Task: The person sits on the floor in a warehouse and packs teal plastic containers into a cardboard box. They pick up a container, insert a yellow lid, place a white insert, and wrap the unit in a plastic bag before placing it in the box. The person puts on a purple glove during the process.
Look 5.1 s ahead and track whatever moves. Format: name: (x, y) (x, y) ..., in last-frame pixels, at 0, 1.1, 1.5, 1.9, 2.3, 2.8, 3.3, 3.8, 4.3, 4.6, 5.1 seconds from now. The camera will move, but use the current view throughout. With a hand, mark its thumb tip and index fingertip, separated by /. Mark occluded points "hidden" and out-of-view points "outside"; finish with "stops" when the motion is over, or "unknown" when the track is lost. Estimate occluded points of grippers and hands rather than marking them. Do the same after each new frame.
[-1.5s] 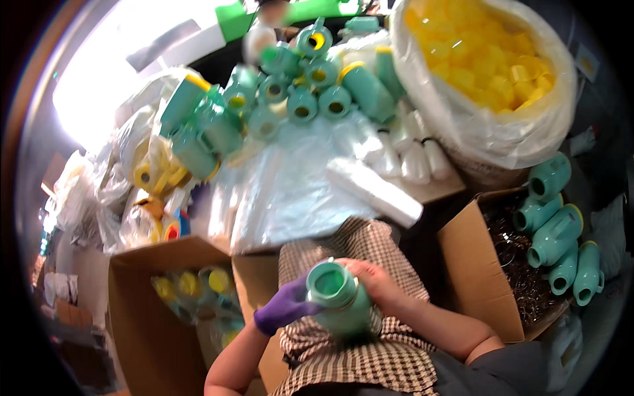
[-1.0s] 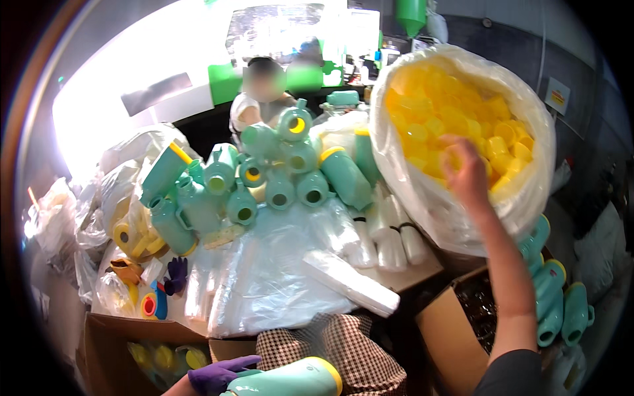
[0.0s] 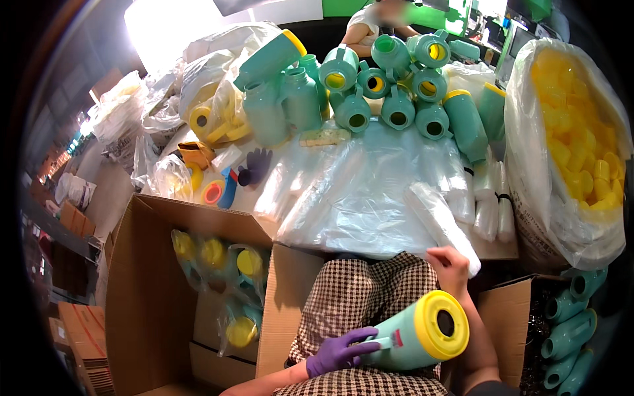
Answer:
teal container with yellow base: (411, 335) (396, 291) (396, 291) (400, 314) (456, 312) (453, 319) (292, 228) hidden hidden hidden hidden
teal container with yellow base: (466, 126) (466, 126) (466, 126) (466, 126) (466, 126) (466, 126) (466, 126) (466, 126) (488, 137) (403, 334) (388, 313)
yellow cup lid: hidden hidden hidden hidden (395, 354) (348, 347) (295, 334) hidden hidden hidden hidden
clear plastic bag: hidden (359, 195) (363, 229) (426, 261) (463, 305) (461, 310) (298, 212) hidden hidden hidden hidden
left hand: (359, 351)/(375, 338) (366, 208)/(364, 207) (331, 220)/(331, 221) (348, 315)/(335, 303) (414, 339)/(423, 310) (421, 352)/(425, 335) (263, 279)/(279, 264) (243, 280)/(237, 278) (207, 321)/(203, 319) (400, 294)/(408, 256) (398, 267)/(396, 263)
right hand: (417, 261)/(421, 252) (372, 213)/(373, 213) (414, 218)/(407, 218) (429, 343)/(424, 330) (404, 348)/(407, 340) (471, 326)/(481, 320) (348, 376)/(343, 371) (477, 166)/(476, 169) (522, 156)/(520, 165) (434, 272)/(444, 281) (528, 338)/(532, 336)

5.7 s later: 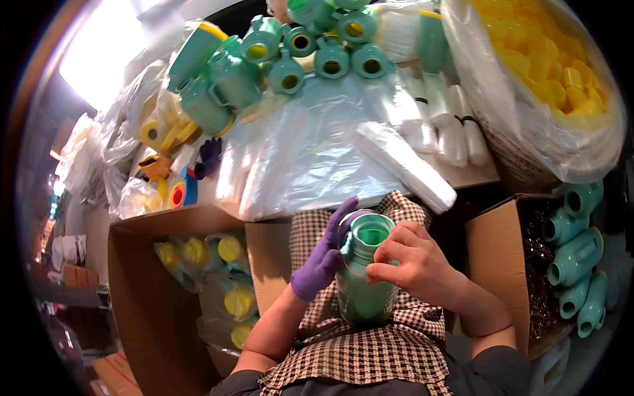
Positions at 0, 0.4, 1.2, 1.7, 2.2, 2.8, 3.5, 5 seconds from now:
teal container with yellow base: (368, 272) (357, 272) (364, 307) (332, 309) (276, 214) (392, 269) (372, 245) (268, 367)
yellow cup lid: hidden hidden hidden hidden (483, 102) hidden hidden (272, 370)
clear plastic bag: hidden hidden hidden hidden hidden (325, 182) (314, 192) (271, 373)
thin copper ring: (361, 231) (360, 246) (364, 303) (297, 320) (295, 256) hidden hidden hidden
left hand: (348, 251)/(349, 200) (346, 254)/(342, 217) (347, 334)/(351, 277) (320, 255)/(331, 227) (266, 251)/(278, 234) (352, 308)/(357, 291) (296, 201)/(299, 195) (247, 362)/(244, 362)
right hand: (380, 279)/(383, 272) (371, 272)/(381, 259) (377, 274)/(366, 258) (324, 303)/(312, 277) (493, 139)/(495, 133) (336, 187)/(337, 178) (364, 176)/(358, 180) (296, 235)/(294, 233)

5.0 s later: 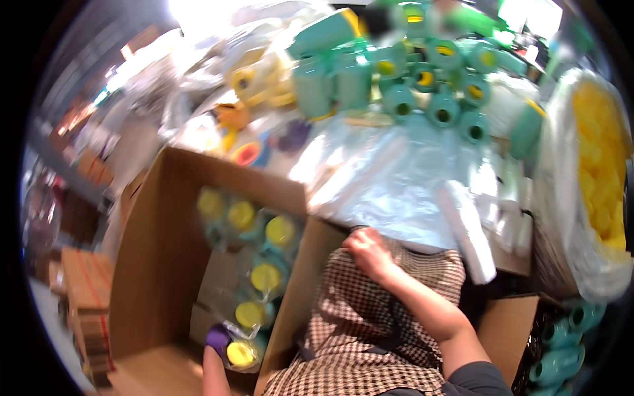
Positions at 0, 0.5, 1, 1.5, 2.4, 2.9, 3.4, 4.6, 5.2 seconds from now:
teal container with yellow base: (473, 125) (473, 125) (465, 304) (453, 323) (423, 318) (412, 311) (398, 315) (379, 252) (414, 306)
thin copper ring: hidden hidden hidden hidden (459, 294) (422, 299) (402, 307) (402, 316) hidden
left hand: (224, 336)/(221, 334) (224, 330)/(217, 332) (348, 277)/(371, 216) (461, 284)/(468, 268) (421, 288)/(436, 265) (413, 305)/(418, 266) (389, 314)/(400, 278) (360, 275)/(361, 246) (374, 319)/(387, 290)
right hand: (352, 249)/(352, 247) (475, 157)/(478, 143) (472, 294)/(481, 286) (532, 339)/(537, 334) (468, 321)/(474, 317) (438, 307)/(442, 295) (433, 301)/(419, 284) (401, 341)/(395, 338) (422, 200)/(417, 197)

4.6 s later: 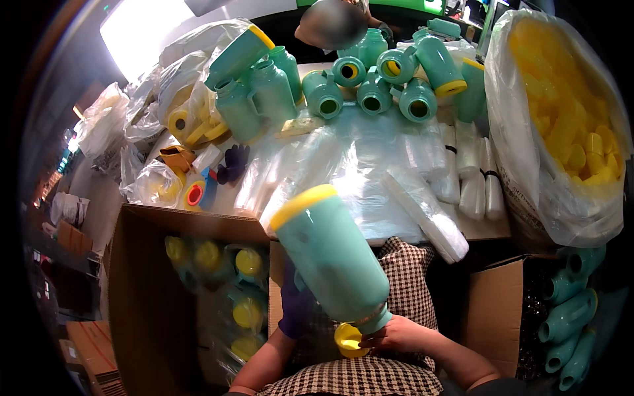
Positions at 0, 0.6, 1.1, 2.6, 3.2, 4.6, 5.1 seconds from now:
teal container with yellow base: (332, 257) (379, 302) (213, 313) stops
teal container with yellow base: (418, 102) (418, 102) (418, 102) (415, 101) (415, 303) (371, 313) (374, 314)
yellow cup lid: (352, 339) hidden hidden hidden hidden (207, 319) (207, 319)
clear plastic bag: hidden (350, 193) (337, 204) hidden hidden (210, 314) (210, 314)
thin copper ring: hidden hidden hidden hidden hidden (374, 287) (374, 303)
left hand: (315, 285)/(309, 257) (342, 324)/(340, 296) (308, 212)/(316, 205) (225, 291)/(224, 290) (318, 259)/(332, 228) (361, 293)/(363, 252) (367, 312)/(363, 274)
right hand: (381, 338)/(372, 336) (365, 192)/(361, 190) (375, 197)/(367, 209) (412, 125)/(419, 102) (419, 281)/(409, 234) (398, 275)/(389, 256) (400, 293)/(386, 277)

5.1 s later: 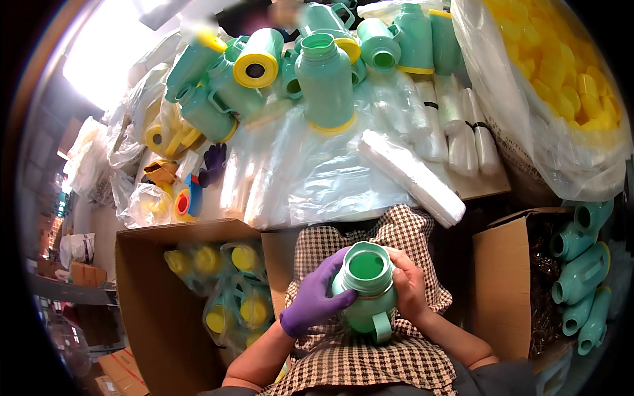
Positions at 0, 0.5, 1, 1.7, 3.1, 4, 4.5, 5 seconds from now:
teal container with yellow base: (367, 294) (370, 312) (364, 287) (303, 210) (385, 277) (396, 277) (323, 188) (221, 373)
yellow cup lid: hidden hidden hidden hidden hidden hidden (334, 307) (221, 384)
clear plastic bag: hidden hidden hidden hidden (324, 174) (411, 236) (307, 205) (216, 373)
thin copper ring: (368, 281) (367, 290) (349, 255) (328, 255) hidden hidden hidden hidden
left hand: (358, 293)/(353, 252) (356, 310)/(356, 262) (348, 294)/(362, 267) (299, 249)/(293, 221) (311, 280)/(320, 259) (357, 303)/(354, 278) (286, 283)/(287, 262) (223, 353)/(218, 353)
right hand: (393, 268)/(378, 251) (391, 261)/(376, 256) (372, 234)/(355, 230) (562, 121)/(554, 87) (334, 186)/(330, 186) (409, 332)/(407, 326) (348, 349)/(338, 348) (327, 72)/(333, 49)

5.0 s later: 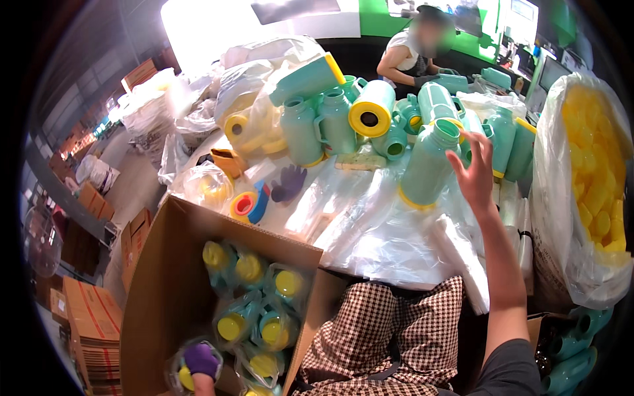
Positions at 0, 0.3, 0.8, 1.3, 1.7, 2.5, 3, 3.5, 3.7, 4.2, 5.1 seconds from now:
teal container with yellow base: (196, 368) hidden hidden hidden (228, 348) stops
teal container with yellow base: (429, 165) (439, 176) (393, 341) (396, 337) (403, 345) (399, 344) (390, 357) (402, 310) (389, 311) (361, 266) (435, 343)
yellow cup lid: (189, 377) hidden hidden hidden (222, 350) stops
clear plastic bag: (191, 366) hidden hidden hidden (227, 355) stops
thin copper ring: hidden hidden hidden hidden (441, 332) (417, 326) (403, 353) (389, 356) (384, 356) (386, 296) hidden
left hand: (212, 354)/(205, 351) (246, 337)/(241, 335) (412, 312)/(417, 296) (420, 304)/(424, 288) (414, 319)/(429, 291) (402, 311)/(413, 297) (390, 333)/(402, 325) (386, 341)/(387, 302) (363, 322)/(370, 288) (354, 302)/(357, 280) (384, 371)/(407, 345)
right hand: (445, 158)/(457, 140) (447, 166)/(462, 165) (480, 356)/(493, 345) (530, 381)/(533, 381) (443, 361)/(449, 357) (438, 324)/(445, 311) (429, 332)/(423, 313) (552, 273)/(553, 269) (572, 215)/(575, 211) unknown

